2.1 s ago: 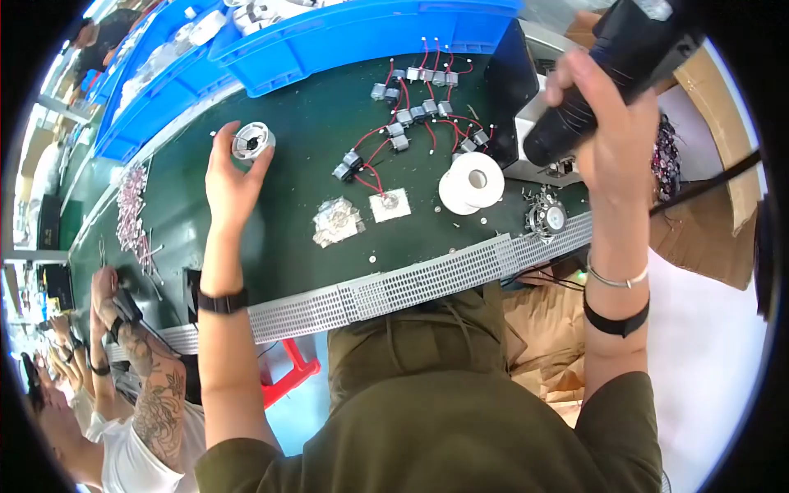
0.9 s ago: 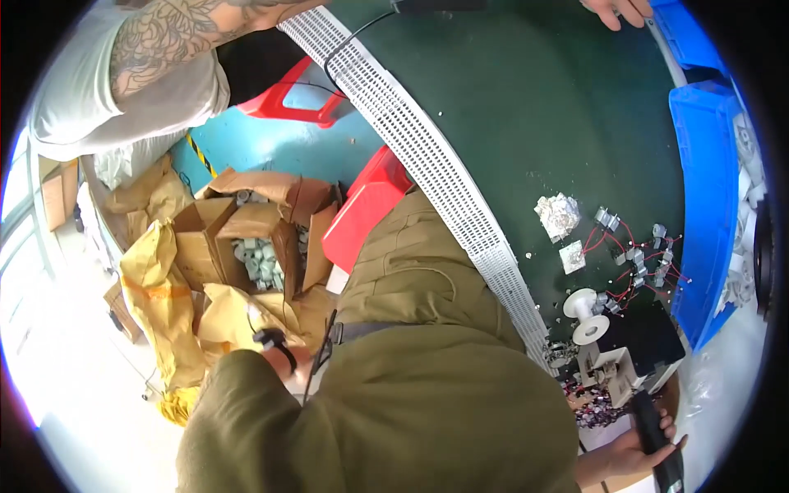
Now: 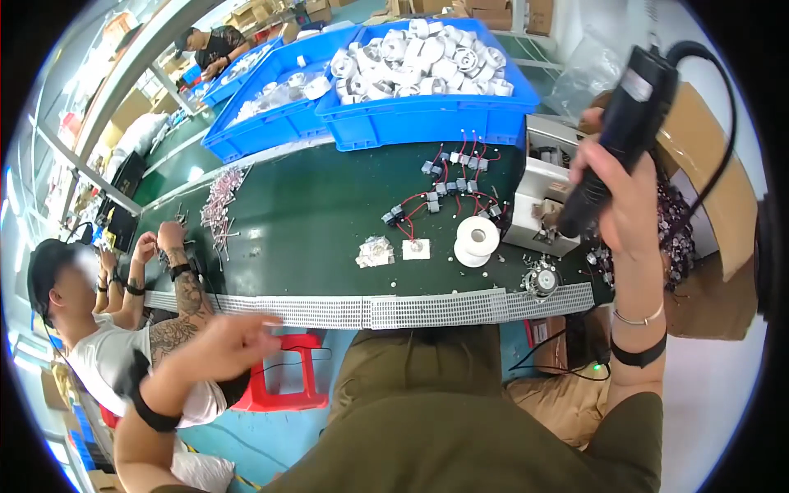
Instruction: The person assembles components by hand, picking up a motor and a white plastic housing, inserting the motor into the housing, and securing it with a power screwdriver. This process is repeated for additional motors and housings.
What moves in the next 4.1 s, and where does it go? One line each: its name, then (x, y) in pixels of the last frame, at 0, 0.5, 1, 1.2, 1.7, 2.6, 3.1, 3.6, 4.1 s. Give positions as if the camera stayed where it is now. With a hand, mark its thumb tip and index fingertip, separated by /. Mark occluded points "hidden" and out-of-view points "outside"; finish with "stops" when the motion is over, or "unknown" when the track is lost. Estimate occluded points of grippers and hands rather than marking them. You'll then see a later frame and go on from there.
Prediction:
black power screwdriver: (620, 138) (600, 140) (586, 151) (572, 133) (566, 124) (555, 109) (555, 109) (555, 109) hidden
white round plastic housing: (316, 88) (320, 83) (331, 83) (346, 149) (331, 215) (371, 216) (386, 223) (416, 228) (479, 224)
small motor with red wires: hidden hidden hidden hidden hidden hidden (435, 167) (487, 191) (509, 212)
left hand: (268, 354)/(273, 334) (333, 86)/(304, 72) (348, 84)/(332, 70) (357, 152)/(349, 128) (340, 219)/(330, 190) (379, 214)/(377, 193) (392, 227)/(390, 200) (430, 239)/(424, 202) (487, 248)/(486, 202)
right hand: (586, 146)/(581, 116) (560, 134)/(570, 107) (558, 90)/(571, 85) (557, 120)/(591, 106) (401, 219)/(400, 207) (419, 168)/(424, 162) (432, 173)/(435, 166) (487, 202)/(493, 178) (512, 218)/(518, 201)

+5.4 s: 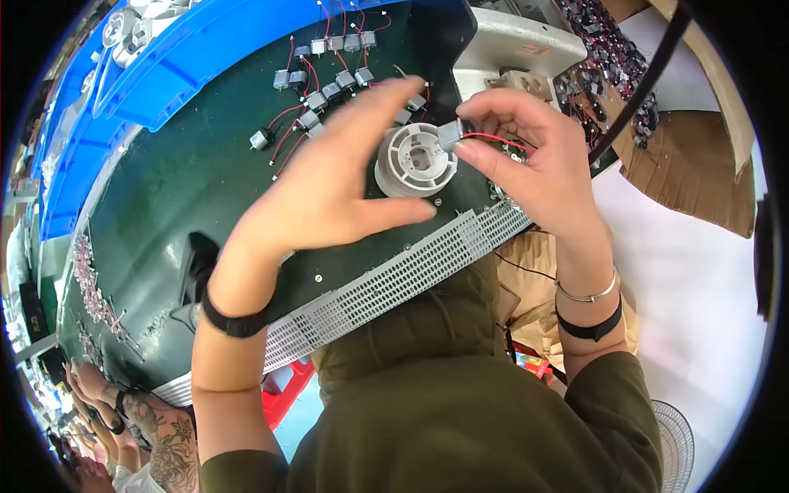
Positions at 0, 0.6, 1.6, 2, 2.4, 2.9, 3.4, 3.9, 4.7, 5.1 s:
black power screwdriver: hidden hidden (579, 10) (622, 86) (619, 91) (648, 118) (636, 88) (641, 119) (583, 76) (578, 92)
small motor with red wires: (450, 134) (421, 147) (416, 154) (408, 164) (408, 164) (413, 161) (412, 159) (418, 157) stops
left hand: (374, 160)/(370, 84) (429, 187)/(411, 122) (407, 209)/(428, 170) (403, 198)/(412, 158) (404, 197)/(414, 158) (409, 196)/(414, 158) (406, 195)/(414, 157) (412, 196)/(415, 157) (417, 190)/(420, 160) (422, 193)/(421, 163)
right hand: (461, 153)/(462, 113) (430, 167)/(438, 142) unknown

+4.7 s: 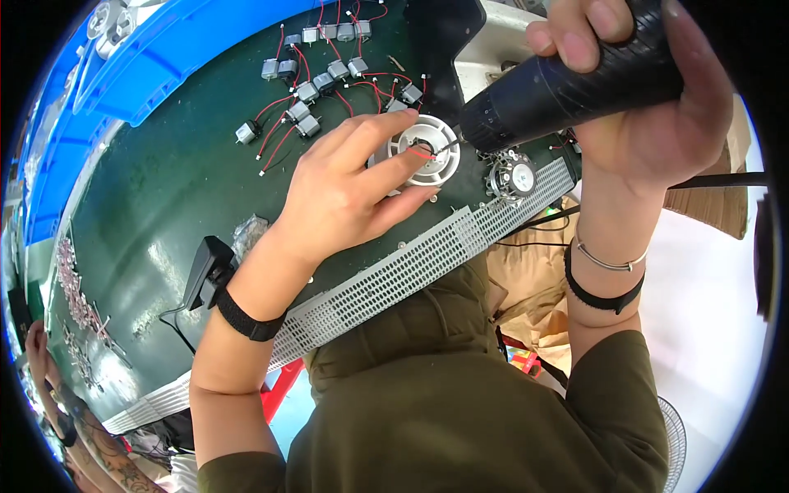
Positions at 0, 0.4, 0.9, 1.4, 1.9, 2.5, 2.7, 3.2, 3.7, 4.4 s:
black power screwdriver: (592, 76) (586, 92) (632, 64) outside hidden hidden hidden hidden hidden hidden
white round plastic housing: (425, 150) (424, 154) (424, 152) (134, 174) (108, 208) (108, 208) (108, 208) (108, 208) hidden hidden
white round plastic housing: hidden hidden hidden hidden hidden outside (131, 1) (420, 149) stops
small motor with red wires: (247, 132) (247, 132) (247, 132) (247, 132) (218, 108) (349, 135) (422, 134) (475, 131) (435, 143) (417, 146)
left hand: (412, 186)/(418, 155) (417, 189)/(418, 158) (427, 193)/(423, 160) (137, 177)/(121, 160) (246, 115)/(222, 102) outside unknown

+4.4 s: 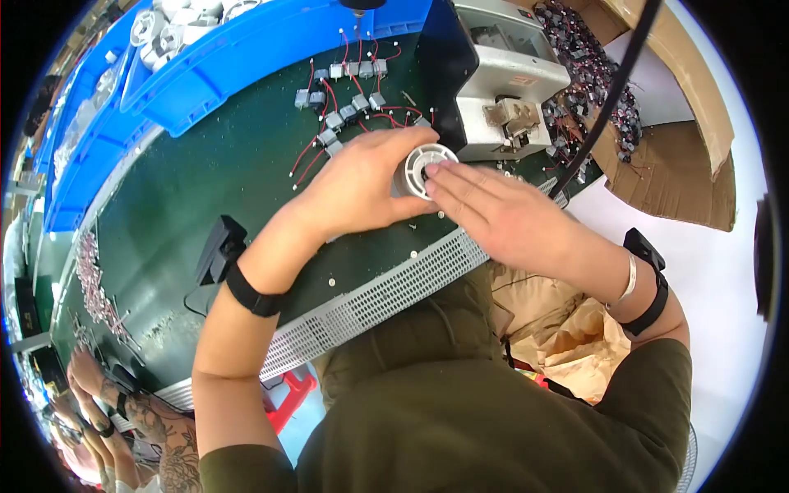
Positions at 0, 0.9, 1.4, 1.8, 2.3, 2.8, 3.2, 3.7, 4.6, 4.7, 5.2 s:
black power screwdriver: (360, 5) (608, 68) (595, 101) (614, 111) (618, 101) (623, 115) (621, 112) (615, 114) (544, 95) (535, 91) (521, 89)
small motor with red wires: (429, 171) (422, 177) (416, 183) (417, 181) (423, 180) (422, 180) (420, 182) (424, 181) (432, 178) stops
left hand: (425, 202)/(432, 134) (416, 205)/(425, 176) (409, 211)/(424, 180) (412, 210)/(425, 179) stops
right hand: (476, 210)/(435, 186) (631, 4)/outside (596, 60)/(601, 28) (592, 90)/(601, 57) (597, 68)/(612, 36) (594, 90)/(599, 75) (598, 79)/(620, 48) (594, 78)/(620, 47) (598, 30)/outside (579, 24)/outside (523, 23)/outside

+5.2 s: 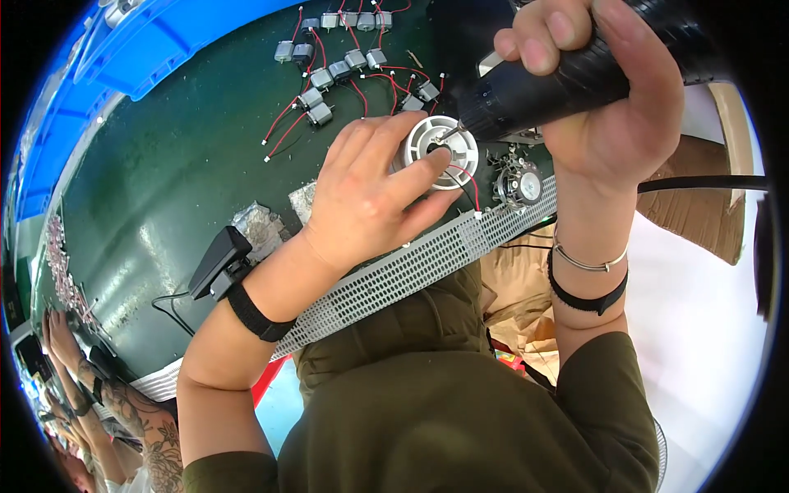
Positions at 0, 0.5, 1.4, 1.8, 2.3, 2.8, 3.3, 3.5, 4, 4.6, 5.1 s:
black power screwdriver: (586, 68) (575, 58) hidden hidden hidden hidden hidden hidden hidden (676, 119) (671, 118)
white round plastic housing: (441, 153) (439, 152) (121, 169) (113, 182) (104, 198) (96, 213) stops
white round plastic housing: hidden hidden hidden hidden hidden (396, 131) (437, 153) (431, 146) (438, 158) (419, 151) (420, 154)
small motor with red wires: (439, 153) (436, 152) (125, 166) hidden hidden hidden hidden hidden hidden hidden hidden
small motor with red wires: (319, 113) (319, 113) (319, 113) (317, 105) (315, 93) (470, 103) (449, 152) (434, 143) (435, 157) (417, 149) (417, 154)
left hand: (443, 194)/(441, 159) (440, 193)/(439, 156) (136, 175)/(110, 148) unknown

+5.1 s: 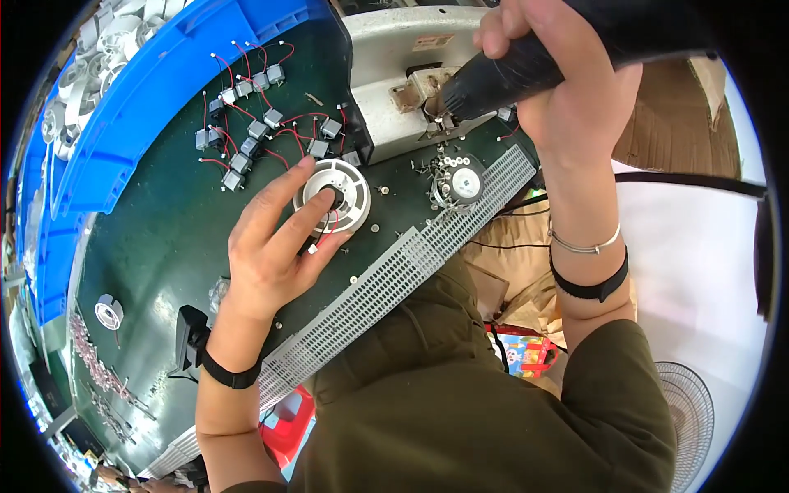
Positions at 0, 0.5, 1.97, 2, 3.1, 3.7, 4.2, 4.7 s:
black power screwdriver: (567, 43) (585, 54) (443, 46) (440, 48) (469, 23) outside outside hidden
white round plastic housing: (333, 197) (336, 195) (346, 188) (345, 189) (350, 193) (243, 185) hidden hidden
small motor with red wires: (332, 197) (334, 197) (326, 198) (324, 198) (324, 200) (220, 211) hidden hidden
left hand: (335, 231)/(326, 195) (339, 229)/(329, 195) (352, 227)/(340, 199) (351, 227)/(339, 200) (356, 230)/(342, 201) (256, 217)/(211, 179) (59, 239)/(38, 229) (63, 121)/(60, 113)
right hand: outside (596, 34)/outside outside outside (232, 34)/outside unknown

